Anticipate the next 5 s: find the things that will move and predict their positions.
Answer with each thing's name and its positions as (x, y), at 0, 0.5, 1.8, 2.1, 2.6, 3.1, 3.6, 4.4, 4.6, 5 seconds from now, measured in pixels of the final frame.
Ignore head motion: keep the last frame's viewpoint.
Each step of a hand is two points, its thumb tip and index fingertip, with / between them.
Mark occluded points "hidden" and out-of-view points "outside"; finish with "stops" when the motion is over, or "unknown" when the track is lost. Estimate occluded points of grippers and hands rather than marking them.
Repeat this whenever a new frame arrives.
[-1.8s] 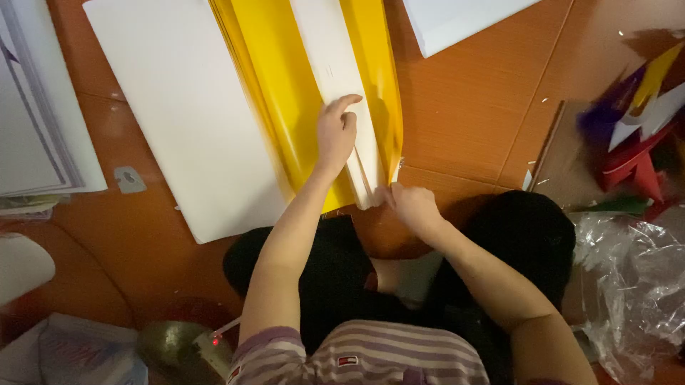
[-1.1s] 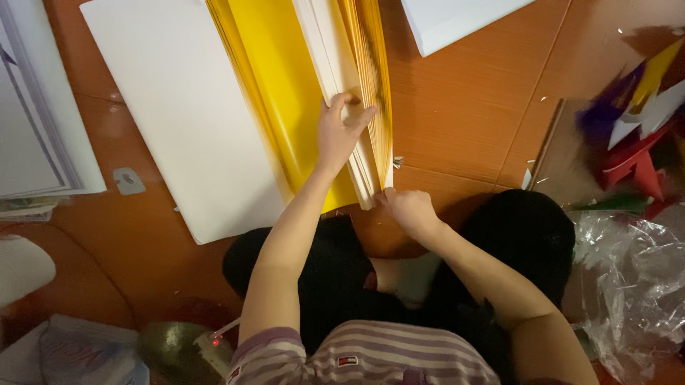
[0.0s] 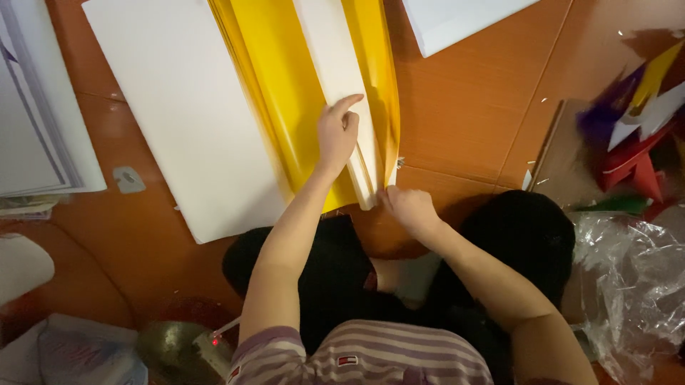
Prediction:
left hand: (354, 113)/(363, 94) (380, 107)/(361, 97) (355, 119)/(357, 90) (358, 112)/(358, 103) (381, 108)/(360, 106) (376, 105)/(358, 103) (352, 115)/(352, 76) (380, 106)/(359, 99) (380, 107)/(359, 100) (372, 107)/(357, 101)

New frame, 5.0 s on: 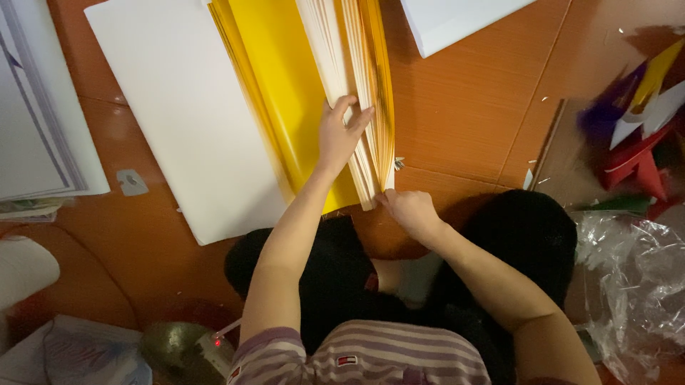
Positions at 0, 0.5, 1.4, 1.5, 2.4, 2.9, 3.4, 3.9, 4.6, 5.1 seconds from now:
stack of yellow paper sheets with white backs: (346, 87) (346, 86) (346, 87) (346, 87) (346, 88) (346, 88) (336, 79) stops
left hand: (370, 108)/(355, 102) (354, 117)/(362, 95) (375, 107)/(356, 98) (375, 107)/(356, 99) (361, 117)/(355, 106) (355, 123)/(345, 81) (364, 117)/(353, 104) (354, 114)/(363, 97) stops
right hand: (381, 197)/(395, 203) (385, 196)/(398, 199) (382, 199)/(395, 203) (382, 201)/(393, 205) (381, 202)/(393, 206) (395, 179)/(413, 197) (398, 180)/(417, 192) (399, 178)/(414, 191) (398, 180)/(413, 192) (398, 181)/(409, 201)

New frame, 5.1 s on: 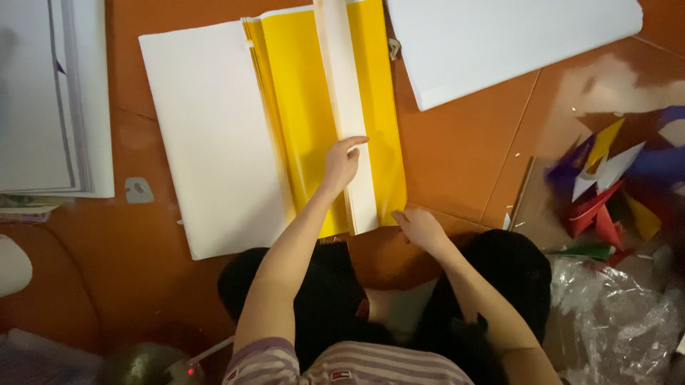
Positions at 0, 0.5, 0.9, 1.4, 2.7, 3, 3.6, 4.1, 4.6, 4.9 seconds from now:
stack of yellow paper sheets with white backs: (347, 118) (358, 126) (358, 128) (359, 127) (357, 126) (357, 127) (358, 126) (357, 124) stops
left hand: (356, 150)/(369, 140) (384, 143)/(369, 140) (389, 148)/(370, 145) (391, 147)/(371, 146) (387, 147)/(368, 143) (385, 146)/(368, 144) (373, 144)/(368, 151) (361, 151)/(355, 126) (363, 153)/(366, 144) (362, 152)/(369, 142)
right hand: (394, 213)/(402, 233) (386, 228)/(396, 231) (385, 228)/(395, 233) (385, 227)/(395, 233) (381, 228)/(396, 233) (383, 229)/(396, 233) (382, 221)/(398, 228) (394, 216)/(403, 235) (402, 220)/(404, 235) (378, 222)/(388, 231)

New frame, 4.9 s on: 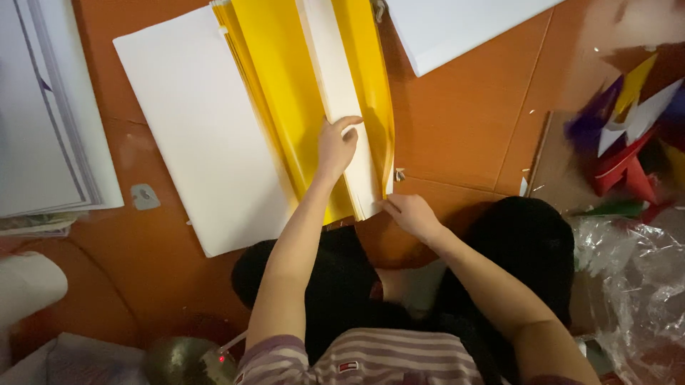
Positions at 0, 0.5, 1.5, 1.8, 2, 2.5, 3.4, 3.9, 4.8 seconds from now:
left hand: (356, 132)/(362, 120) (382, 126)/(362, 121) (378, 124)/(360, 120) (379, 123)/(358, 120) (374, 125)/(358, 122) (347, 134)/(346, 95) (378, 124)/(359, 122) (374, 123)/(356, 122) (361, 128)/(354, 126)
right hand: (381, 202)/(394, 210) (388, 208)/(400, 211) (391, 209)/(401, 211) (390, 210)/(402, 212) (389, 210)/(400, 212) (397, 199)/(406, 205) (387, 209)/(397, 212) stops

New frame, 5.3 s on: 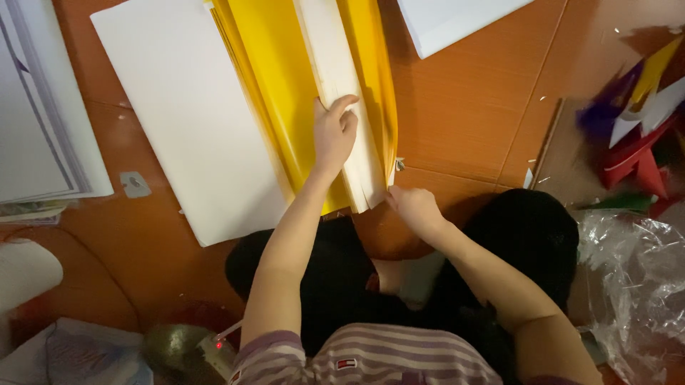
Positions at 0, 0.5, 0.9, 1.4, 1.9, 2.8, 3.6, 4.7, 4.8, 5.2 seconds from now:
left hand: (350, 116)/(355, 100) (375, 109)/(352, 100) (374, 110)/(352, 100) (370, 105)/(350, 98) (341, 115)/(333, 82) (370, 108)/(349, 99) (359, 112)/(351, 111) (371, 106)/(349, 99) stops

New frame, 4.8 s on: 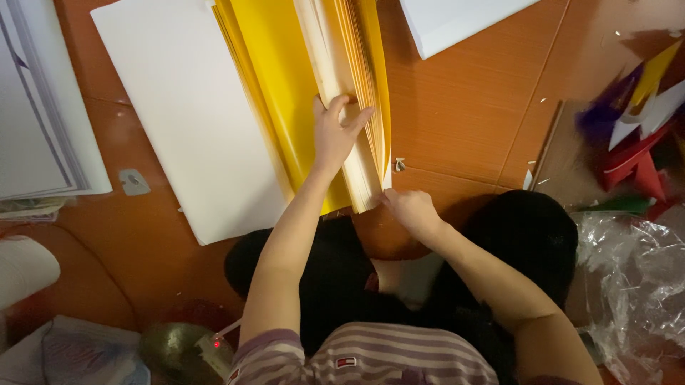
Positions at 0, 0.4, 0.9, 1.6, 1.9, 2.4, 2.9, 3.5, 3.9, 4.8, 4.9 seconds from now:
left hand: (373, 109)/(352, 102) (372, 108)/(352, 103) (368, 106)/(349, 100) (357, 111)/(350, 115) (355, 110)/(344, 77) (369, 105)/(357, 99) (351, 118)/(345, 116) (366, 106)/(356, 106) stops

